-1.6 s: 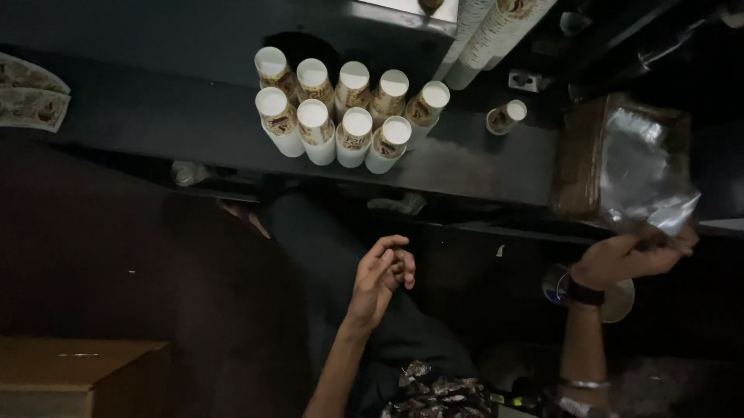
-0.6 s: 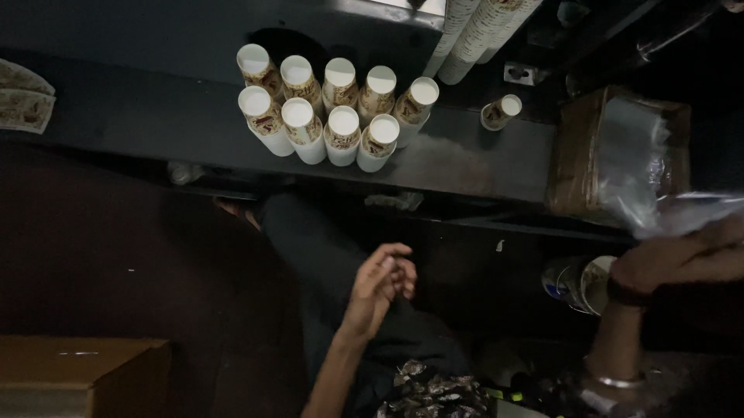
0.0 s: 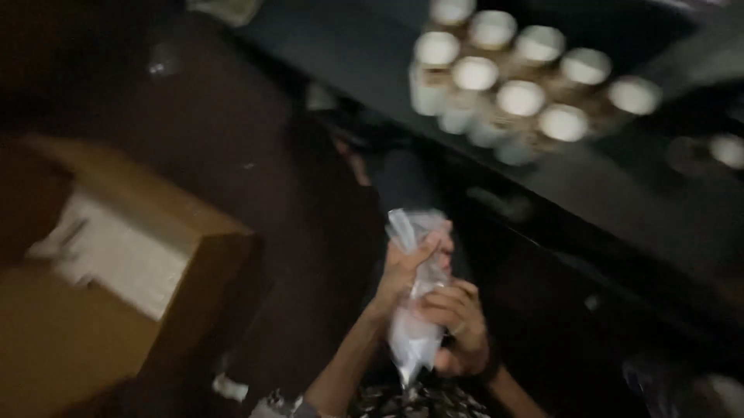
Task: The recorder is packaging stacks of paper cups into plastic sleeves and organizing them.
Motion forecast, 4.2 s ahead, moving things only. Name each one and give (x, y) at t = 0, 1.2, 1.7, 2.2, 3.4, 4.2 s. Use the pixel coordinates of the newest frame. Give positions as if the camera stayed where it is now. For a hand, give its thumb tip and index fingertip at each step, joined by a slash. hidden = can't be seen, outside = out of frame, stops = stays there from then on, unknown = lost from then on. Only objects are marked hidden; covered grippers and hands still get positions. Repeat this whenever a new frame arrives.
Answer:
bundle of clear plastic sleeves: (416, 290) (371, 264) (400, 284) (417, 282) (395, 303) (366, 299)
single clear plastic sleeve: hidden hidden hidden hidden (433, 293) (485, 271)
left hand: (434, 235)/(445, 225) (358, 243)/(369, 228) (399, 295)/(398, 273) (417, 299)/(403, 294) (405, 294)/(399, 286) (380, 270)/(395, 270)
right hand: (436, 355)/(423, 312) (393, 290)/(395, 257) (420, 258)/(433, 233) (443, 253)/(445, 237) (459, 256)/(457, 254) (477, 273)/(476, 272)

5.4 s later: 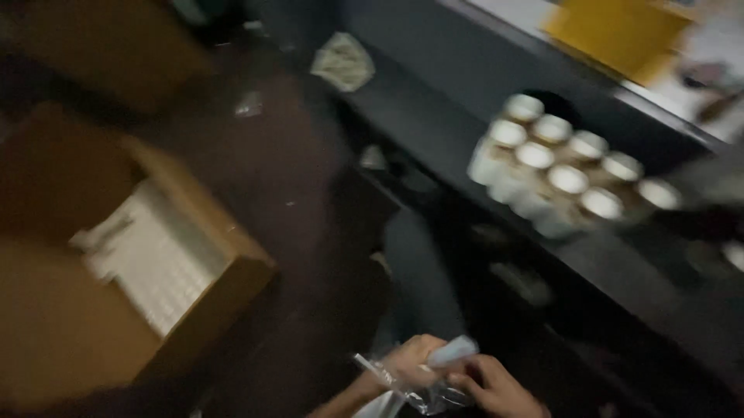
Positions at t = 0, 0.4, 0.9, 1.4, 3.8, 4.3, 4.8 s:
bundle of clear plastic sleeves: (424, 366) (492, 303) (494, 309) (426, 308) stops
short stack of paper cups: (578, 215) (578, 215) (522, 279) (436, 333) (126, 225) stops
single clear plastic sleeve: (413, 385) (512, 295) (524, 284) (436, 334) hidden hidden hidden
left hand: (462, 368)/(458, 370) (538, 289)/(533, 289) (506, 263)/(503, 273) (439, 332)/(447, 309) (428, 310)/(442, 302) (434, 345)/(433, 299) (434, 332)/(437, 300)
right hand: (452, 372)/(443, 368) (583, 278)/(581, 274) (559, 257)/(567, 251) (510, 288)/(497, 280) (473, 289)/(470, 282) unknown

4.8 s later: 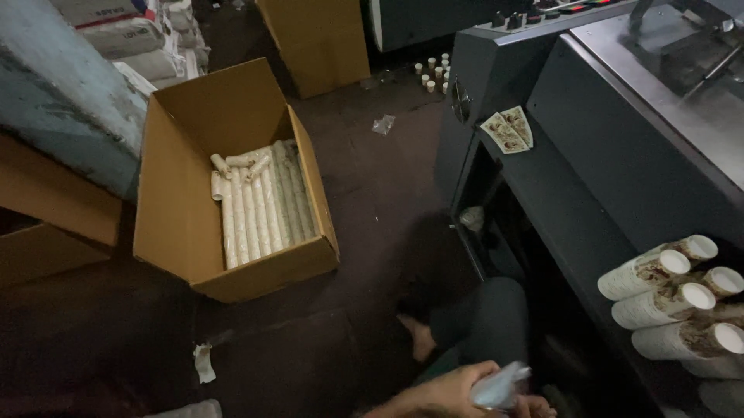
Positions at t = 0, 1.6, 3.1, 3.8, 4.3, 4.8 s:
bundle of clear plastic sleeves: (498, 388) hidden outside (446, 382) (455, 377) (463, 373)
short stack of paper cups: (686, 341) (686, 341) (570, 406) outside hidden hidden
single clear plastic sleeve: hidden (453, 397) (574, 408) (471, 413) hidden hidden

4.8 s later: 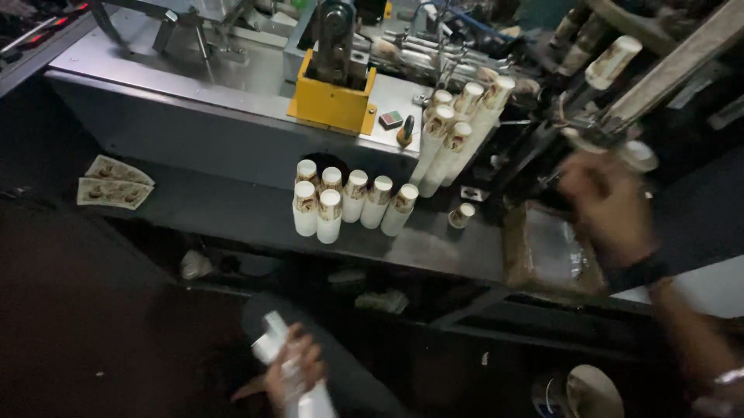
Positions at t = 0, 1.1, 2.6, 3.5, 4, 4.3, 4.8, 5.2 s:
bundle of clear plastic sleeves: (296, 377) (346, 341) (380, 378) (371, 362) stops
long stack of paper cups: hidden hidden (440, 239) (448, 175) (450, 167) (457, 166) (475, 164) (460, 202)
left hand: (282, 348)/(294, 329) (343, 303)/(354, 298) (381, 301)/(407, 300) (372, 300)/(392, 303) (370, 300)/(390, 302) stops
right hand: (568, 176)/(568, 170) (398, 133)/(402, 110) (394, 317)/(397, 292) (421, 208)/(441, 190) (426, 195)/(448, 174) (429, 198)/(451, 174) (455, 188)/(478, 165) (440, 223)/(459, 205)

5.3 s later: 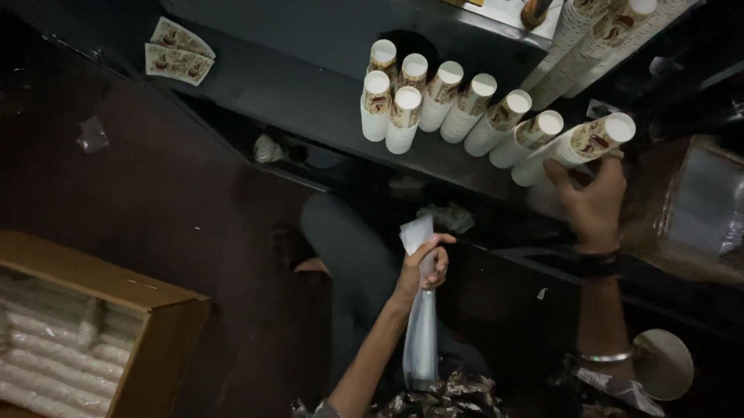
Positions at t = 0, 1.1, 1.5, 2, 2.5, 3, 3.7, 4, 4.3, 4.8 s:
long stack of paper cups: (593, 139) (643, 119) (603, 134) stops
short stack of paper cups: hidden (549, 157) (549, 157) (553, 161) (593, 181) (570, 186) (566, 189) (566, 189) (569, 189) (555, 155)
right hand: (549, 163)/(582, 142) (599, 136)/(651, 117) (594, 154)/(638, 131) (541, 167)/(573, 148) (567, 191)/(611, 178) (539, 195)/(579, 187) (595, 160)/(626, 142) (573, 175)/(596, 163) (550, 191)/(577, 184) (526, 173)/(550, 168)

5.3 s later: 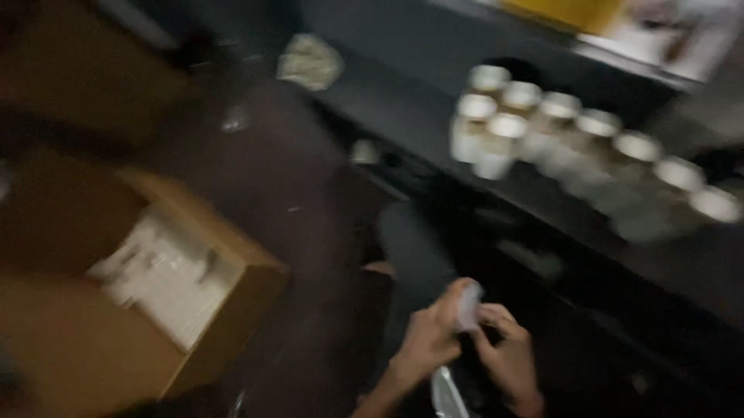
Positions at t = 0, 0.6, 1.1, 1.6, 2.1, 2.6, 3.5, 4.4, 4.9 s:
bundle of clear plastic sleeves: (453, 348) (421, 317) (414, 324) (418, 317) (415, 340) (450, 354) (533, 318) (392, 331) (287, 342)
short stack of paper cups: (686, 218) (686, 218) (686, 218) (686, 218) (686, 218) (686, 218) (587, 301) (412, 363) (85, 294)
single clear plastic sleeve: hidden (452, 295) (448, 312) (390, 318) (404, 342) (418, 365) (581, 305) (412, 363) (85, 294)
left hand: (464, 336)/(465, 279) (438, 300)/(443, 312) (435, 317)/(436, 314) (438, 308)/(439, 296) (438, 313)/(440, 322) (462, 356)/(462, 360) (560, 270)/(560, 269) (413, 328)/(423, 316) (280, 308)/(295, 286)
right hand: (473, 325)/(474, 310) (464, 303)/(463, 301) (467, 300)/(465, 298) (456, 299)/(448, 280) (473, 315)/(459, 329) (463, 366)/(462, 366) (602, 270)/(613, 265) (409, 328)/(407, 306) (466, 311)/(448, 309)

